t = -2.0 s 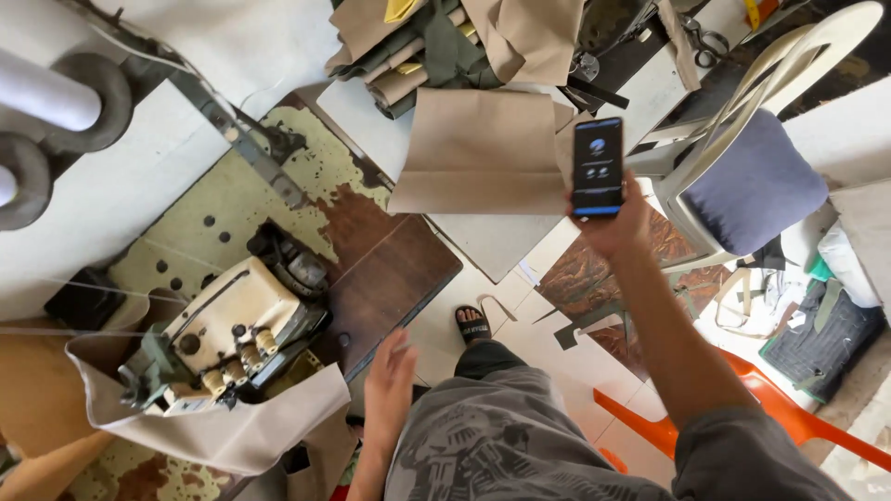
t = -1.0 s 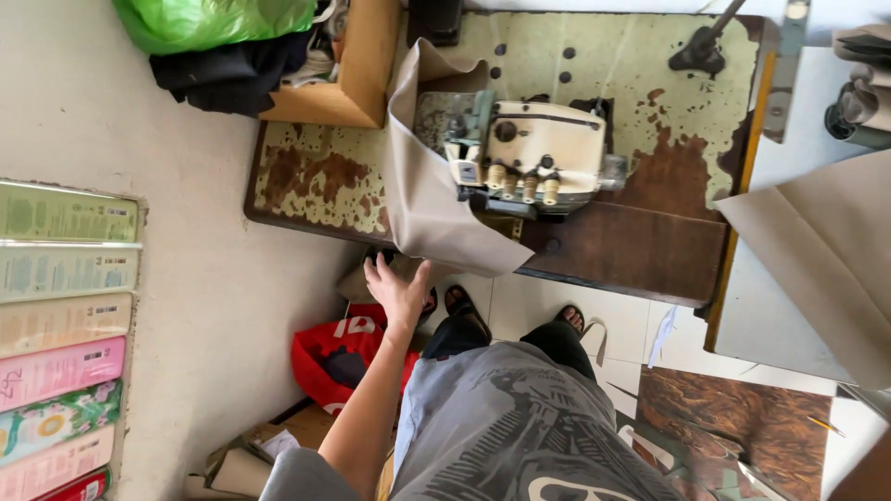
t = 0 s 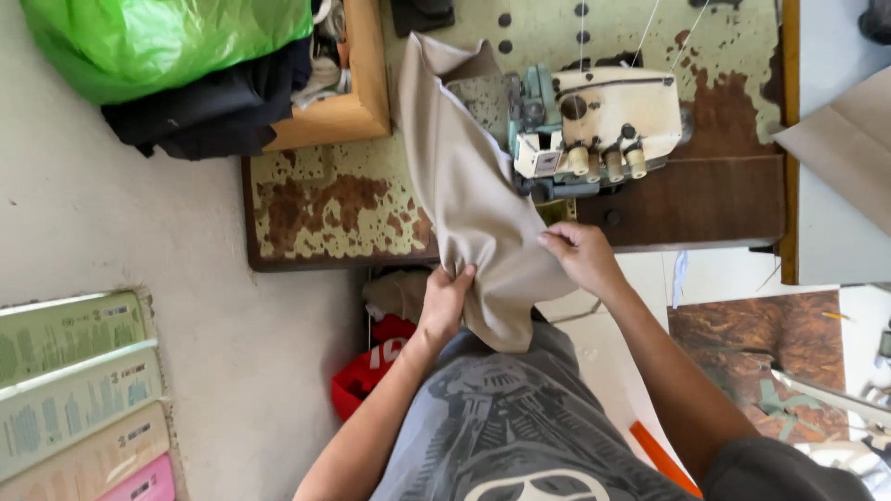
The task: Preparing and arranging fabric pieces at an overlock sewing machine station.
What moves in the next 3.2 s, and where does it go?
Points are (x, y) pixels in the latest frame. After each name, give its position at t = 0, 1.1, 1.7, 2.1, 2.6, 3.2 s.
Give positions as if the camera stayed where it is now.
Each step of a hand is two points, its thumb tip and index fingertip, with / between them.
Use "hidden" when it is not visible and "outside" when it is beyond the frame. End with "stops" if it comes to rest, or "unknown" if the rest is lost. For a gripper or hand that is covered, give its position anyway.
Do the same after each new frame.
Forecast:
left hand: (472, 258)/(474, 257) (484, 247)/(481, 255) (484, 244)/(480, 254) (485, 242)/(480, 253) (486, 243)/(481, 253) (468, 293)/(448, 296)
right hand: (544, 233)/(541, 234) (536, 234)/(533, 240) (535, 234)/(532, 238) (534, 234)/(531, 238) (532, 234)/(529, 236) (518, 245)/(515, 247)

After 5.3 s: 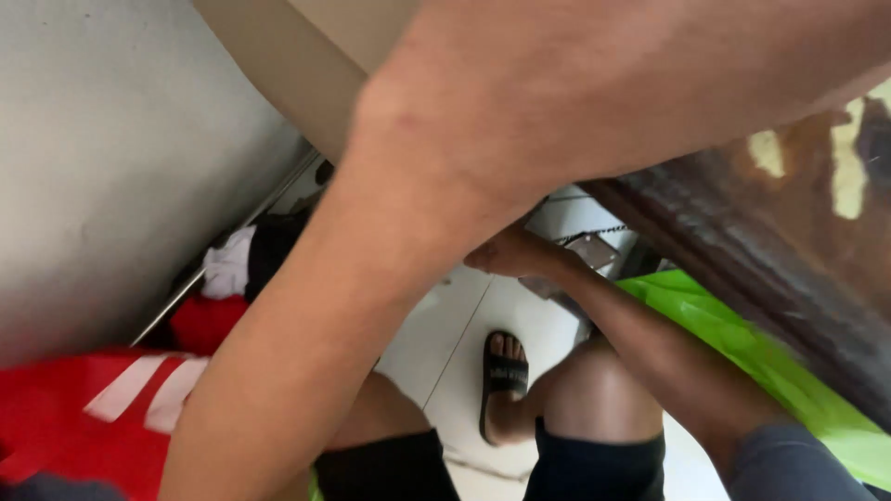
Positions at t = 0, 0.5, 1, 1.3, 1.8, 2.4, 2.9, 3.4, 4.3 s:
thin metal pedal linkage rod: hidden (619, 196) (626, 197) (579, 157) (603, 160) (609, 157) (605, 163) (606, 162) (598, 159)
right hand: (459, 249)/(460, 241) (597, 184)/(598, 176) (624, 208)/(637, 202) (585, 158)/(574, 157) (640, 122)/(630, 119) (640, 125)/(626, 122) (631, 143)/(618, 145) (657, 111)/(664, 104) (668, 117)/(643, 116)

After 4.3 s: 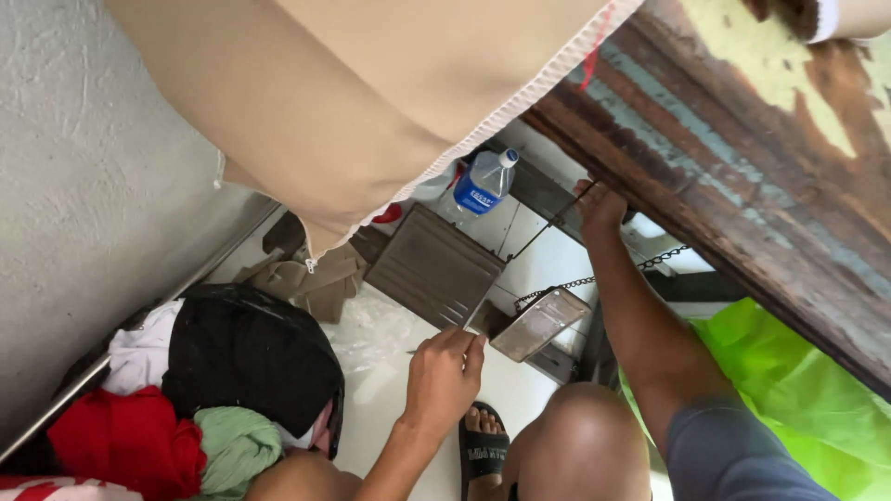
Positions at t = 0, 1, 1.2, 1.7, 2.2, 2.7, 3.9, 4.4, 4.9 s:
long beige fabric piece with white overlocked edges: (348, 90) hidden outside outside outside outside outside outside outside

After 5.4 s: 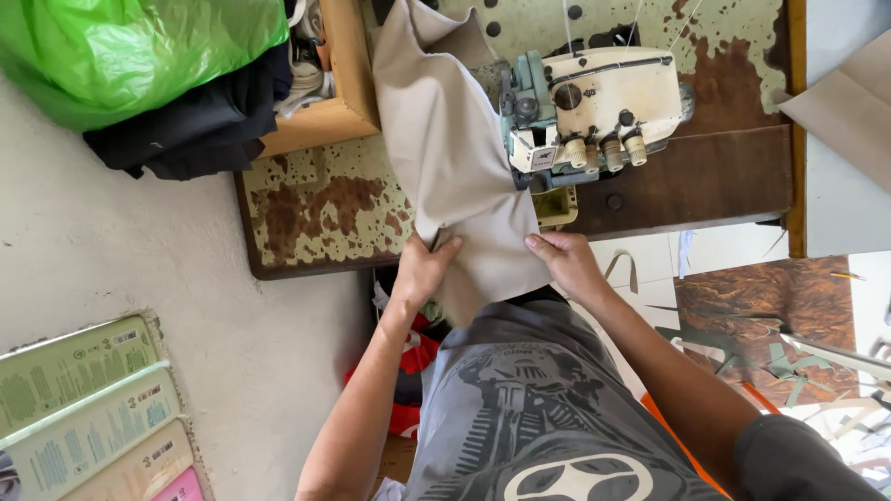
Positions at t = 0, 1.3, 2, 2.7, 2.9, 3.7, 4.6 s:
long beige fabric piece with white overlocked edges: (452, 160) (445, 140) (440, 127) (437, 108) (435, 106) (422, 74) (420, 63)
left hand: (460, 244)/(452, 242) (492, 238)/(446, 219) (494, 214)/(441, 191) (484, 188)/(431, 163) (483, 183)/(431, 162) (457, 111)/(444, 120) (448, 88)/(431, 85)
right hand: (527, 237)/(521, 241) (519, 221)/(514, 226) (521, 212)/(518, 218) (519, 194)/(517, 223) (520, 190)/(518, 223) (549, 229)/(541, 241) (495, 224)/(486, 216)

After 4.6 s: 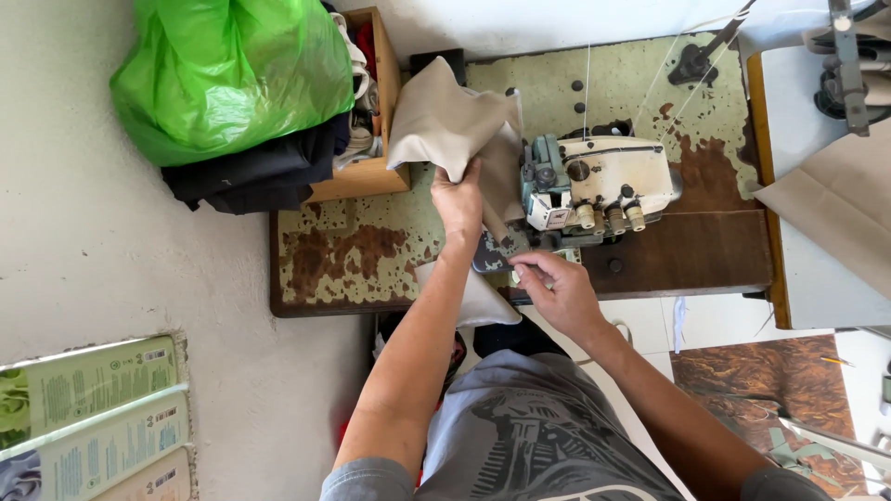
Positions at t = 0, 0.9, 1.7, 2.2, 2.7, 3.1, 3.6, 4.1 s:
long beige fabric piece with white overlocked edges: (457, 132) (358, 212) (424, 363) (663, 459) (719, 483) (716, 485) (711, 471) (738, 499)
left hand: (478, 153)/(464, 150) (309, 219)/(311, 205) (426, 479)/(424, 475) (569, 485)/(566, 434) (616, 438)/(588, 415) (620, 466)/(594, 426) (563, 425)/(557, 425) outside
right hand: (517, 264)/(510, 258) (481, 354)/(470, 359) (637, 422)/(630, 369) outside outside outside (854, 447)/(870, 476) (792, 437)/(806, 478)

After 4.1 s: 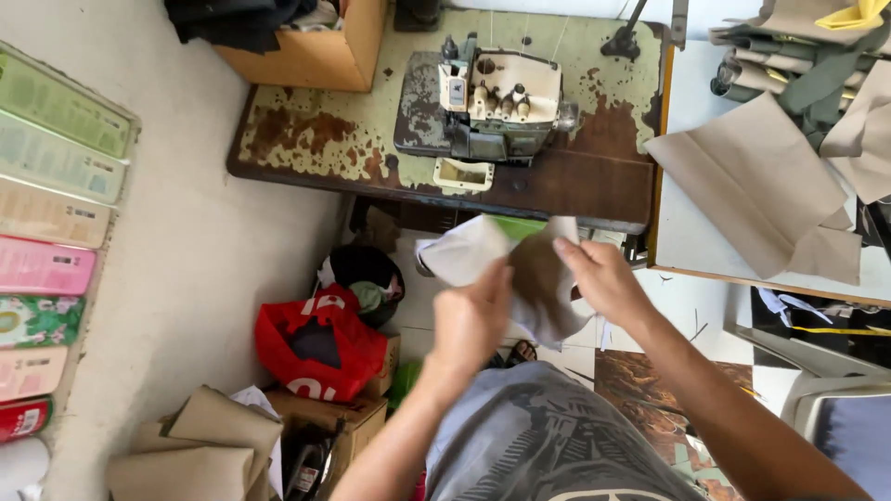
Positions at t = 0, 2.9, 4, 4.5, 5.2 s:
long beige fabric piece with white overlocked edges: (508, 271) (811, 308) (700, 174) (728, 197) (723, 202)
left hand: (504, 278)/(502, 266) (478, 217)/(481, 211) (610, 167)/(619, 124) (691, 217)/(687, 180) (638, 181)/(630, 192)

